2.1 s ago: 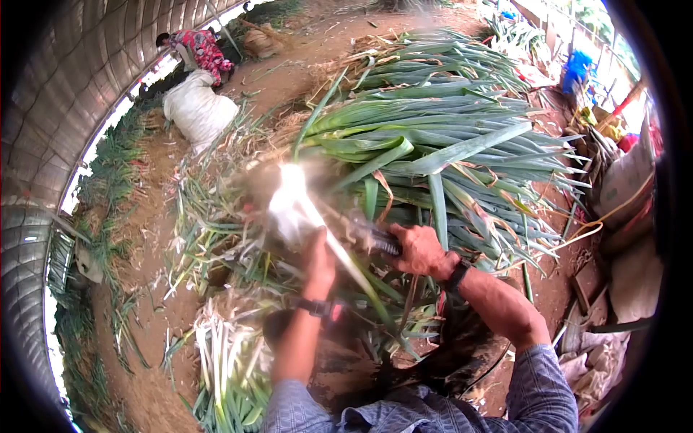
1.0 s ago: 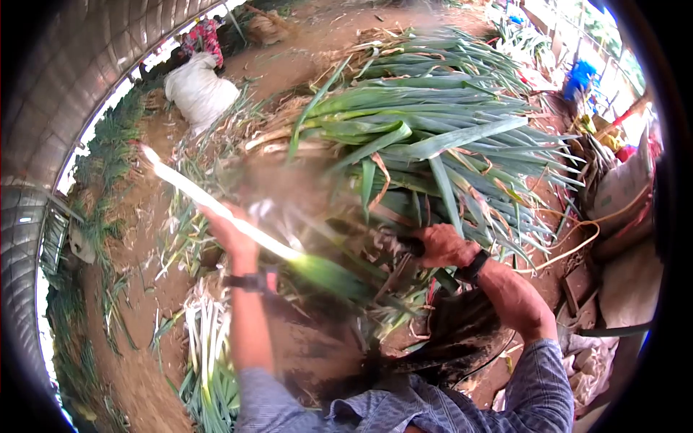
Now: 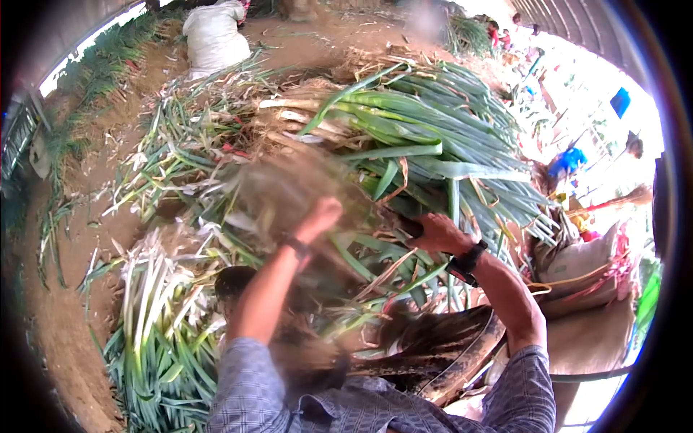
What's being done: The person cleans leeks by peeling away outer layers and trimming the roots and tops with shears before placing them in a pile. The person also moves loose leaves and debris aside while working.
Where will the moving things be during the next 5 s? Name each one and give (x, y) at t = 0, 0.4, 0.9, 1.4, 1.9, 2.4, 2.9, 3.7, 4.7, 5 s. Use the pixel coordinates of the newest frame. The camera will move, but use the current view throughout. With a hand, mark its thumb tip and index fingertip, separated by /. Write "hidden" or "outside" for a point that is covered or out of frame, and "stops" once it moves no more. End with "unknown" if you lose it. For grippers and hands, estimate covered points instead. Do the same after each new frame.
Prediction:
black-handled metal trimming tool: (398, 222) (371, 200) (337, 178) (415, 210) (430, 230) (392, 202) (382, 194) (345, 187) (422, 248) (424, 250)
pair of leeks: hidden hidden hidden hidden (336, 187) (335, 188) (334, 186) (311, 175) (323, 204) (328, 204)
left hand: (340, 208)/(341, 207) (346, 219)/(342, 224) (336, 197)/(337, 198) (336, 190)/(335, 184) (373, 257)/(372, 258) (322, 174)/(316, 171) (313, 171)/(308, 172) (302, 160)/(301, 159) (314, 189)/(317, 187) (314, 187)/(316, 187)
right hand: (410, 246)/(415, 231) (383, 219)/(390, 203) (345, 196)/(354, 181) (422, 230)/(425, 213) (438, 253)/(440, 235) (399, 224)/(405, 205) (390, 212)/(392, 191) (355, 202)/(355, 178) (435, 271)/(441, 255) (443, 269)/(445, 253)

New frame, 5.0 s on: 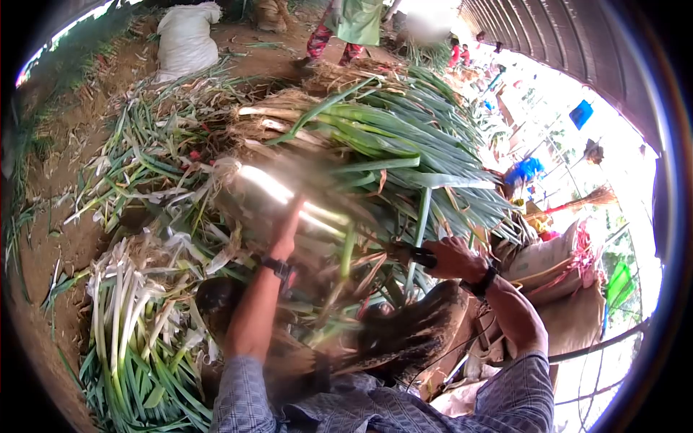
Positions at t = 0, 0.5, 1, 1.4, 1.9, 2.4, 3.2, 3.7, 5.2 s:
black-handled metal trimming tool: (407, 252) (418, 253) (381, 237) (356, 227) (352, 220) (377, 225) (348, 211) (359, 224) (392, 251)
pair of leeks: (313, 212) (274, 207) (255, 205) (258, 200) (265, 195) (272, 195) (272, 183) (270, 187) hidden
left hand: (301, 196)/(300, 196) (241, 168)/(234, 171) (227, 163)/(220, 168) (229, 162)/(230, 168) (236, 154)/(245, 161) (236, 157)/(249, 158) (236, 155)/(256, 151) (224, 157)/(249, 148) unknown
right hand: (427, 268)/(426, 254) (433, 265)/(429, 256) (392, 244)/(390, 229) (377, 232)/(370, 217) (368, 227)/(360, 206) (390, 238)/(383, 220) (364, 221)/(360, 200) (373, 233)/(366, 210) (403, 273)/(400, 252)

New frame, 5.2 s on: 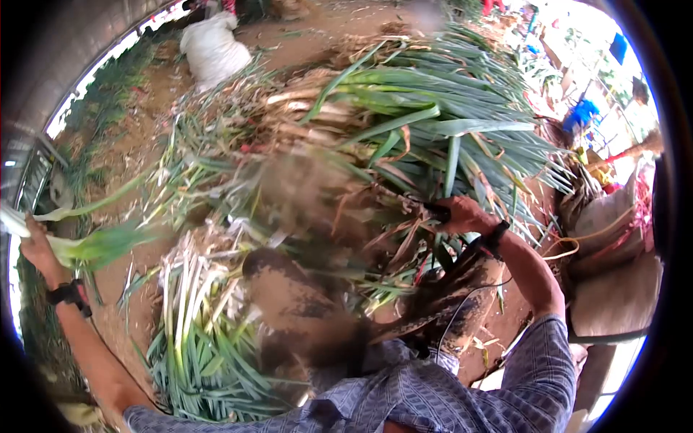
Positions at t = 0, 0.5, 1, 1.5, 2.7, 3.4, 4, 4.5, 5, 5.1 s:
black-handled metal trimming tool: (422, 208) (423, 211) (450, 227) (430, 202) (447, 187) (445, 199) (455, 205) (441, 200) (447, 206) (454, 202)
pair of leeks: (65, 247) (202, 301) hidden hidden hidden hidden hidden hidden hidden hidden
leek with dry outer skin: hidden hidden hidden hidden (354, 148) (346, 166) (358, 158) (357, 171) (361, 173) (361, 179)
left hand: (35, 217)/(38, 214) (197, 272)/(191, 271) (376, 213)/(361, 169) (358, 214)/(372, 202) (359, 150)/(356, 150) (298, 181)/(295, 183) (343, 150)/(342, 152) (354, 164)/(346, 166) (340, 164)/(340, 169) (332, 175)/(334, 179)
right hand: (435, 230)/(433, 208) (438, 228)/(440, 212) (455, 247)/(457, 234) (435, 221)/(429, 209) (457, 210)/(459, 193) (458, 217)/(454, 198) (465, 226)/(460, 204) (455, 221)/(454, 199) (460, 227)/(459, 205) (466, 225)/(465, 203)

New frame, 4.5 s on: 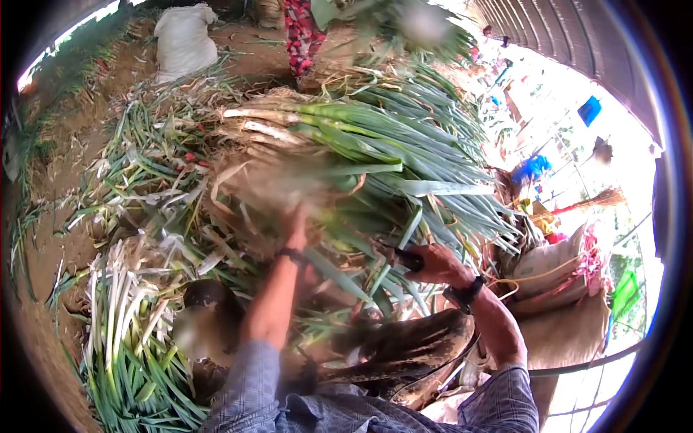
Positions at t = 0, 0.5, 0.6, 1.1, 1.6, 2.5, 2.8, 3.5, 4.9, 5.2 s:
black-handled metal trimming tool: (394, 254) (400, 262) (408, 259) (395, 264) (401, 259) (353, 244) (356, 235) (342, 221) (350, 213) (347, 225)
leek with dry outer skin: (305, 208) (310, 212) (311, 220) (305, 225) (254, 233) (308, 218) (305, 205) (299, 211) (302, 216) (305, 222)
left hand: (304, 201)/(294, 201) (290, 199)/(288, 204) (280, 211)/(281, 215) (292, 209)/(290, 214) (234, 208)/(235, 212) (278, 188)/(298, 188) (284, 177)/(297, 186) (268, 178)/(296, 197) (281, 187)/(290, 215) (279, 190)/(297, 213)
right hand: (407, 278)/(407, 255) (412, 285)/(412, 262) (418, 283)/(418, 261) (406, 288)/(408, 267) (410, 285)/(412, 263) (368, 262)/(372, 242) (367, 255)/(370, 235) (351, 240)/(354, 219) (355, 237)/(363, 219) (355, 245)/(359, 222)

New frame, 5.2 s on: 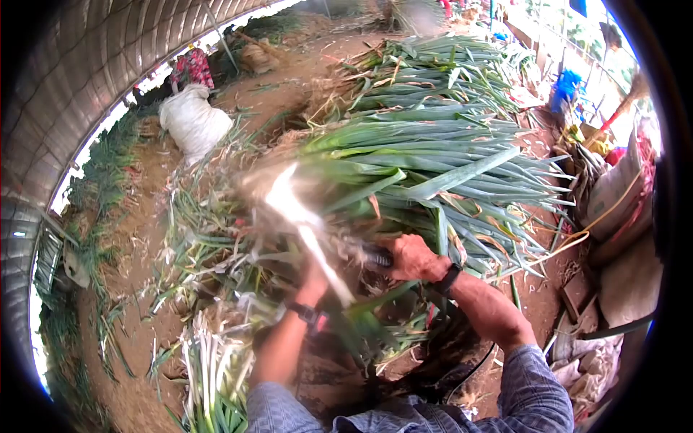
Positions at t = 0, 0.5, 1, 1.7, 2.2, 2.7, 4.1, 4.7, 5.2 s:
black-handled metal trimming tool: (363, 253) (370, 238) (398, 286) (425, 277) (433, 286) (431, 279) (396, 291) (380, 270) (385, 275)
leek with dry outer skin: (323, 264) (322, 272) (238, 280) (191, 375) hidden hidden hidden hidden hidden
leafy green leek: hidden hidden hidden (337, 255) (349, 249) (338, 258) (327, 282) (339, 282) (329, 282)
left hand: (300, 239)/(325, 252) (304, 248)/(323, 255) (171, 256)/(197, 253) (227, 284)/(231, 285) (334, 253)/(335, 251) (317, 250)/(325, 245) (294, 269)/(310, 260) (322, 267)/(330, 263) (309, 271)/(304, 272)
right hand: (376, 270)/(375, 246) (378, 269)/(380, 241) (415, 299)/(403, 278) (441, 295)/(441, 276) (446, 300)/(447, 286) (444, 297)/(432, 274) (413, 303)/(408, 287) (388, 288)/(386, 269) (395, 288)/(395, 271)

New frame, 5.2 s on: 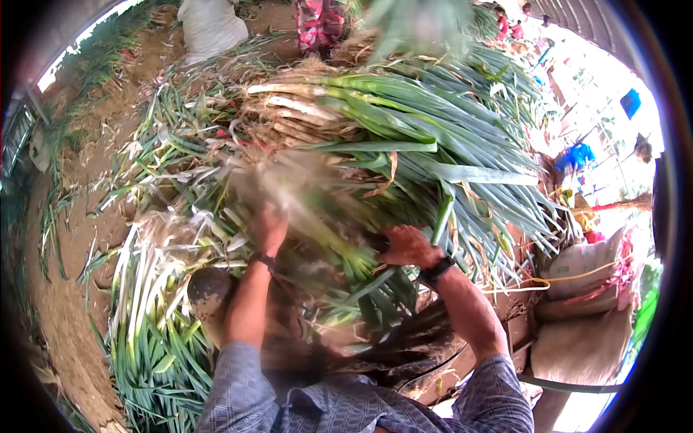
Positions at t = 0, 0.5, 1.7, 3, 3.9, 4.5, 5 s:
black-handled metal trimming tool: (371, 239) (370, 239) (360, 222) (377, 256) (371, 238) (364, 221) (388, 237)
leafy green leek: (314, 227) (317, 223) (309, 222) (109, 185) (161, 326) stops
slender leek: hidden hidden hidden hidden (304, 192) (296, 183) (319, 219)
left hand: (290, 208)/(283, 206) (294, 189)/(291, 191) (290, 192)/(308, 210) (72, 93)/(97, 108) (278, 192)/(277, 198) (265, 173)/(265, 173) (305, 204)/(313, 206)
right hand: (379, 257)/(382, 239) (378, 258)/(379, 235) (370, 239)/(372, 214) (387, 272)/(387, 253) (377, 258)/(383, 241) (368, 242)/(368, 222) (392, 258)/(389, 234)

